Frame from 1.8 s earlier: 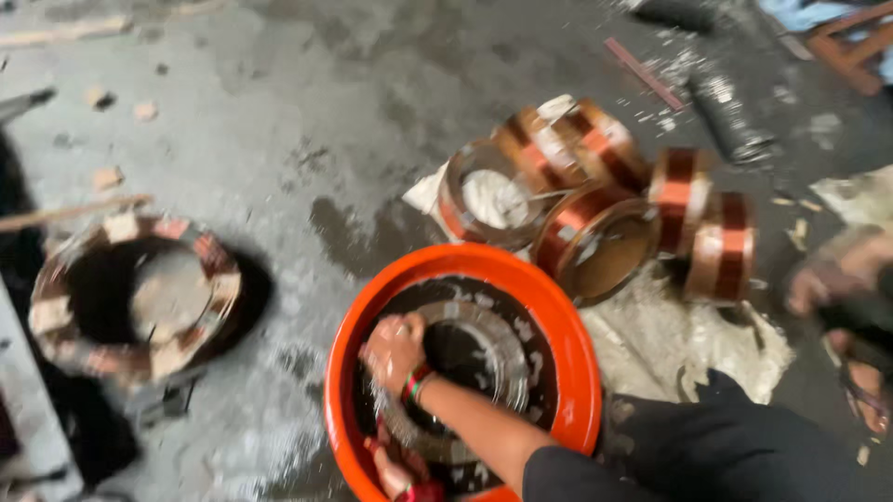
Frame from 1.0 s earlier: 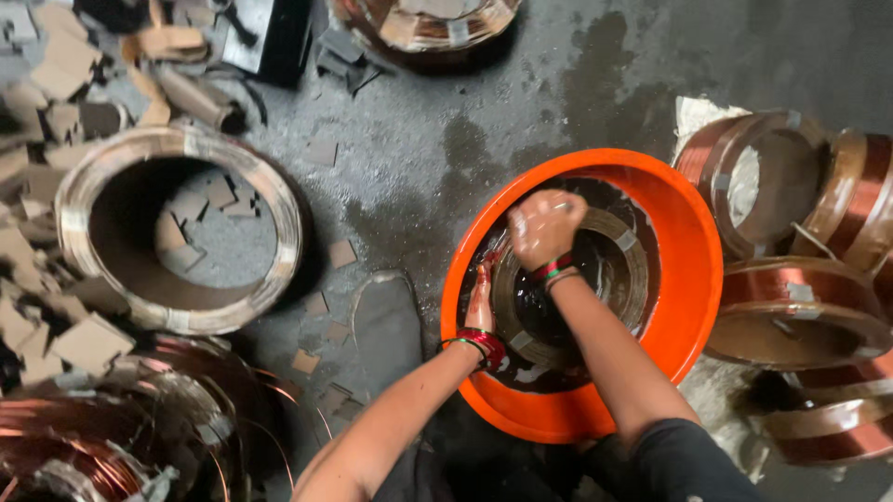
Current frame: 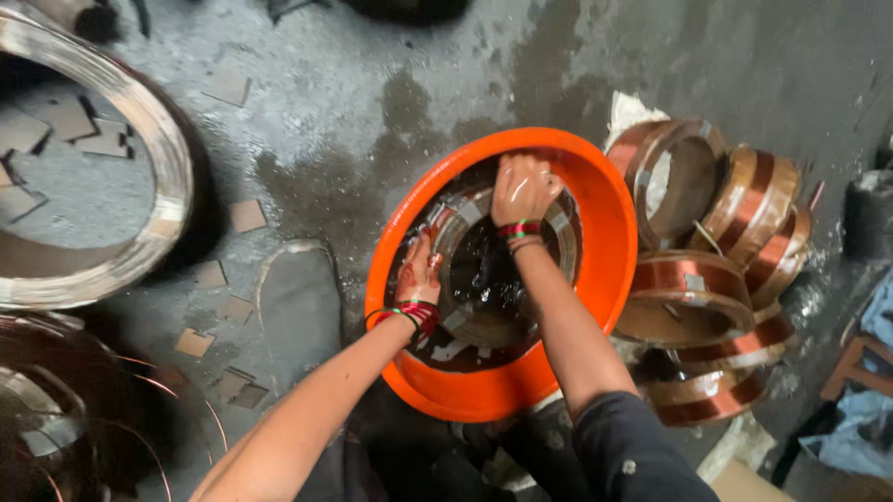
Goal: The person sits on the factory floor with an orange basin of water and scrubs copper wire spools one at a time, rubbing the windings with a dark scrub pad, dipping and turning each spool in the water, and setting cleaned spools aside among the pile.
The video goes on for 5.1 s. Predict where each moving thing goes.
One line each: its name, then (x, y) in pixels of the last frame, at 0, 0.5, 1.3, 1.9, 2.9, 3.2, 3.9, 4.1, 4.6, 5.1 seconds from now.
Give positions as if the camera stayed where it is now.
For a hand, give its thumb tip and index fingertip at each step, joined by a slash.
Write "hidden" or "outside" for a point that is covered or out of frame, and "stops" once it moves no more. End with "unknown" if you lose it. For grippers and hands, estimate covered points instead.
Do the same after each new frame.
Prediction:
copper wire spool: (500, 268) (502, 265) (520, 262) (519, 260) (525, 263) (525, 263) (526, 265) (521, 260) (525, 259) (519, 266)
dark scrub pad: (491, 265) (512, 263) hidden hidden (510, 302) (504, 245) hidden hidden hidden (513, 254)
left hand: (429, 263)/(427, 231) (430, 264)/(427, 229) (431, 222)/(444, 223) (449, 204)/(464, 222) (483, 274)/(449, 233) (486, 256)/(476, 190) (438, 230)/(450, 221) (438, 250)/(441, 221) (457, 227)/(451, 216) (461, 227)/(464, 237)
right hand: (518, 164)/(520, 170) (586, 208)/(581, 219) (431, 257)/(434, 233) (426, 292)/(433, 254) (506, 286)/(506, 279) (497, 251)/(517, 225) (453, 249)/(450, 228) (484, 177)/(490, 167) (479, 191)/(483, 183) (532, 176)/(535, 173)

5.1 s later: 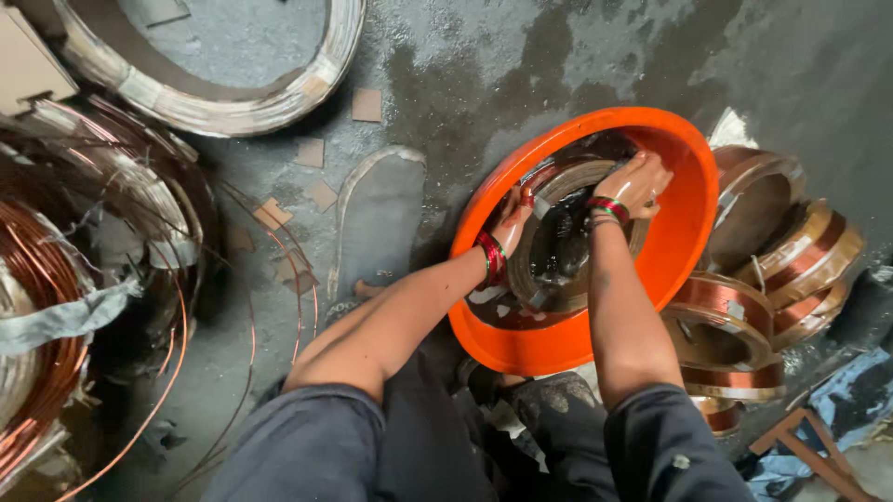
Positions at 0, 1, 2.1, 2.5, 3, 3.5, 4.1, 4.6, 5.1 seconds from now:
left hand: (535, 185)/(532, 195) (538, 232)/(515, 186) (525, 188)/(526, 195) (526, 185)/(537, 194) (524, 191)/(537, 206) (527, 197)/(535, 197) (520, 200)/(528, 200) (521, 202)/(525, 212) (524, 180)/(525, 209)
right hand: (614, 161)/(615, 159) (641, 195)/(655, 186) (553, 226)/(574, 210) (570, 159)/(582, 169) (554, 181)/(565, 187) (593, 158)/(598, 174) (611, 160)/(615, 173) (597, 166)/(602, 179) (551, 195)/(559, 205)

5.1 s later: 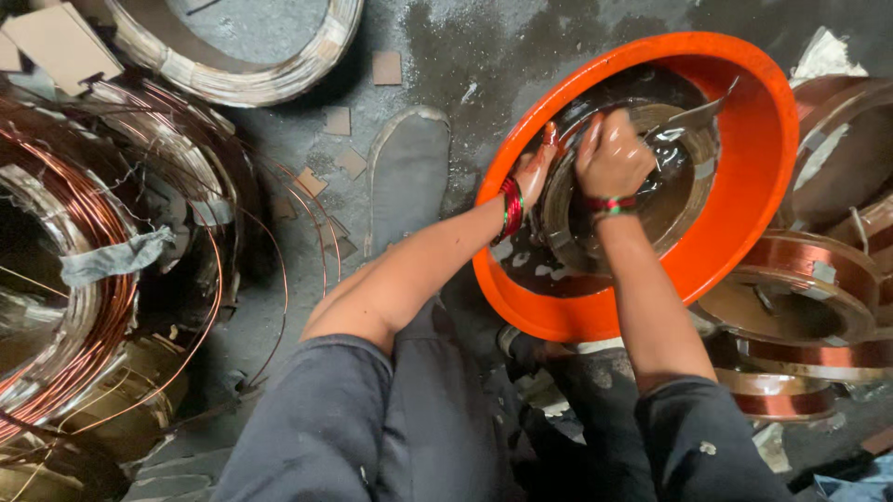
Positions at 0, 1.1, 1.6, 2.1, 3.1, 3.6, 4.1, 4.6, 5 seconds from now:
dark scrub pad: hidden hidden (626, 178) (610, 188) (602, 216) (600, 228) (593, 234) (604, 236) (606, 198)
left hand: (556, 132)/(561, 165) (552, 127)/(560, 171) (565, 137)/(561, 147) (571, 141)/(584, 153) (569, 149)/(578, 153) (553, 200)/(546, 152) (539, 200)/(547, 149) (533, 200)/(548, 149) (533, 151)/(538, 148)
right hand: (581, 142)/(590, 153) (581, 137)/(591, 152) (654, 144)/(656, 160) (637, 153)/(643, 156) (589, 125)/(600, 136) (648, 270)/(640, 283) (668, 252)/(660, 265) (695, 218)/(688, 229) (619, 101)/(630, 114)

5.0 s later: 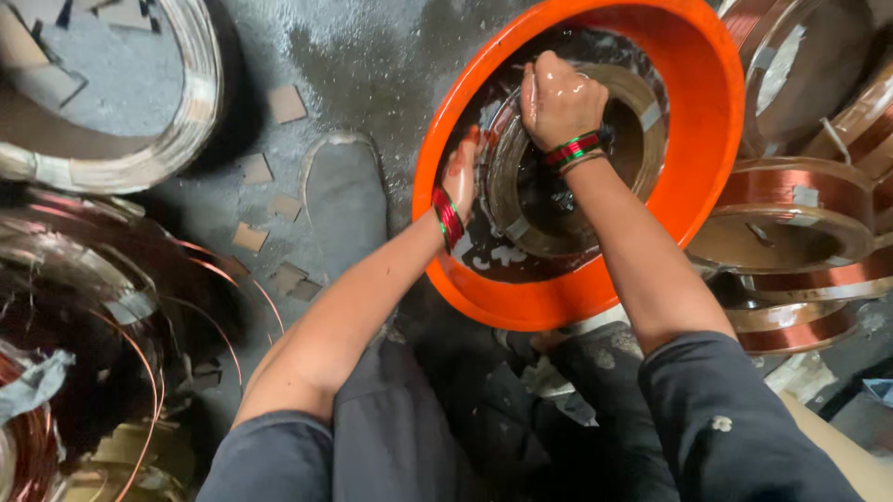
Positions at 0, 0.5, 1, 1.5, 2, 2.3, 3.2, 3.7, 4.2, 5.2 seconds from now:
copper wire spool: (575, 160) (576, 158) (577, 160) (581, 157) (571, 160) (571, 162) (742, 220) (804, 228) (798, 218) outside
dark scrub pad: (551, 174) (553, 186) (572, 192) (586, 197) (571, 145) stops
left hand: (472, 140)/(480, 134) (470, 116)/(487, 112) (482, 116)/(498, 136) (481, 120)/(492, 129) (478, 124)/(470, 128) (467, 133)/(465, 148) (643, 218)/(671, 207) (735, 288)/(737, 219) (537, 138)/(546, 145) (499, 128)/(508, 131)
right hand: (539, 70)/(554, 81) (506, 213)/(518, 220) (500, 126)/(517, 140) (613, 251)/(591, 254) (586, 165)/(585, 145) (501, 248)/(520, 212) (722, 297)/(735, 247) (770, 317)/(770, 275) (855, 308)/(856, 262) (880, 488)/(892, 453)

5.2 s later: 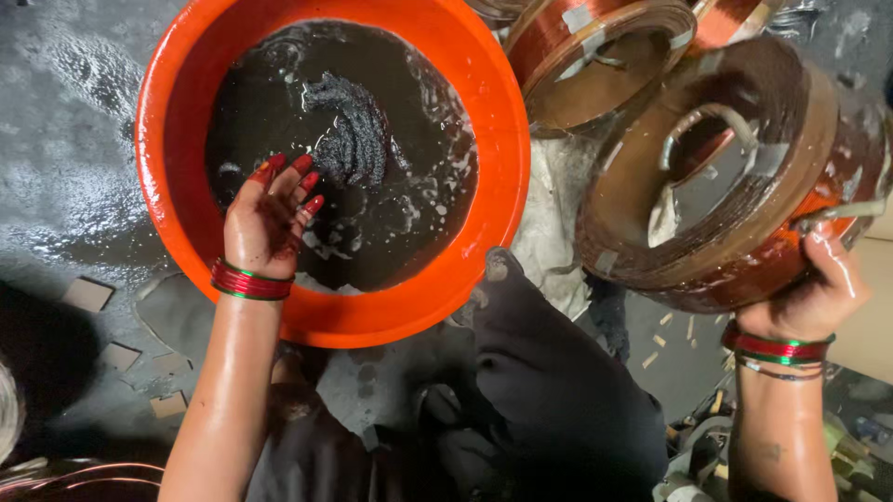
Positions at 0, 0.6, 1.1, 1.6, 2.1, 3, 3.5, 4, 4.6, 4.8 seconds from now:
copper wire spool: (733, 174) (604, 156) (611, 120) (602, 125) (594, 130) stops
copper wire spool: (7, 390) (7, 390) (7, 390) (7, 390) outside outside (205, 220) (345, 177) (315, 178) (326, 169)
dark scrub pad: (349, 132) (349, 132) (349, 132) (349, 132) (349, 132) (349, 132) (349, 132) (409, 114) (516, 81) (390, 161)
left hand: (262, 170)/(284, 161) (232, 150)/(252, 133) (223, 146)/(248, 127) (15, 245)/outside (76, 256)/(42, 288) outside (105, 261)/(155, 242) (295, 199)/(314, 211) (330, 159)/(321, 157) (371, 138)/(364, 149)
right hand: (815, 236)/(811, 191) (679, 130)/(662, 116) (696, 77)/(662, 76) unknown

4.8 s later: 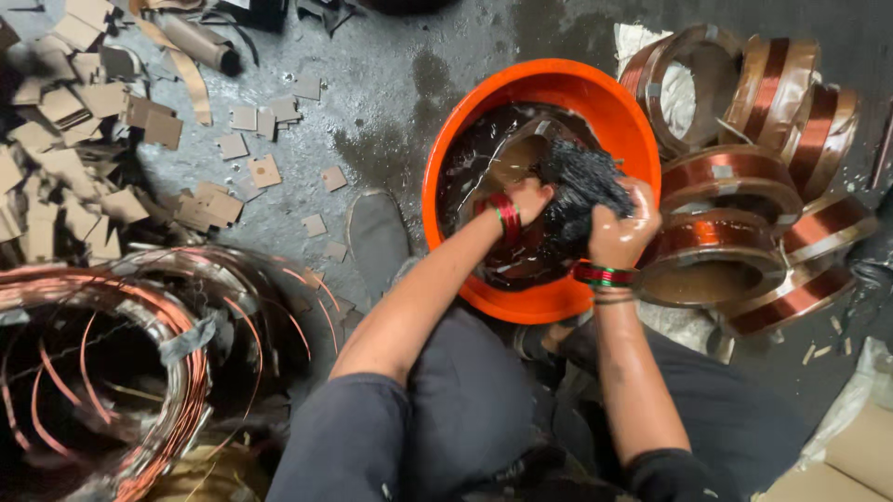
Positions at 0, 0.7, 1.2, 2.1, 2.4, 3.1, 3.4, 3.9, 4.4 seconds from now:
copper wire spool: (523, 181) (518, 210) (526, 201) (537, 188) (532, 177) (539, 160) (540, 164) (539, 161) (522, 173)
dark scrub pad: (583, 188) (565, 180) (573, 135) (581, 130) (583, 133) (577, 155) (574, 165) (569, 182) (534, 166)
left hand: (554, 180)/(538, 188) (520, 215)/(507, 198) (526, 227)/(514, 231) (517, 198)/(506, 211) (516, 180)/(508, 192) (523, 153)/(503, 164) (534, 147)/(512, 161) (543, 143)/(529, 148) (509, 182)/(502, 186)
right hand: (607, 206)/(620, 182) (551, 219)/(567, 182) (572, 136)/(577, 116) (581, 137)/(596, 133) (580, 142)/(602, 139) (548, 133)/(534, 135) (560, 118)/(552, 126) (583, 163)/(597, 147) (536, 165)/(550, 131)

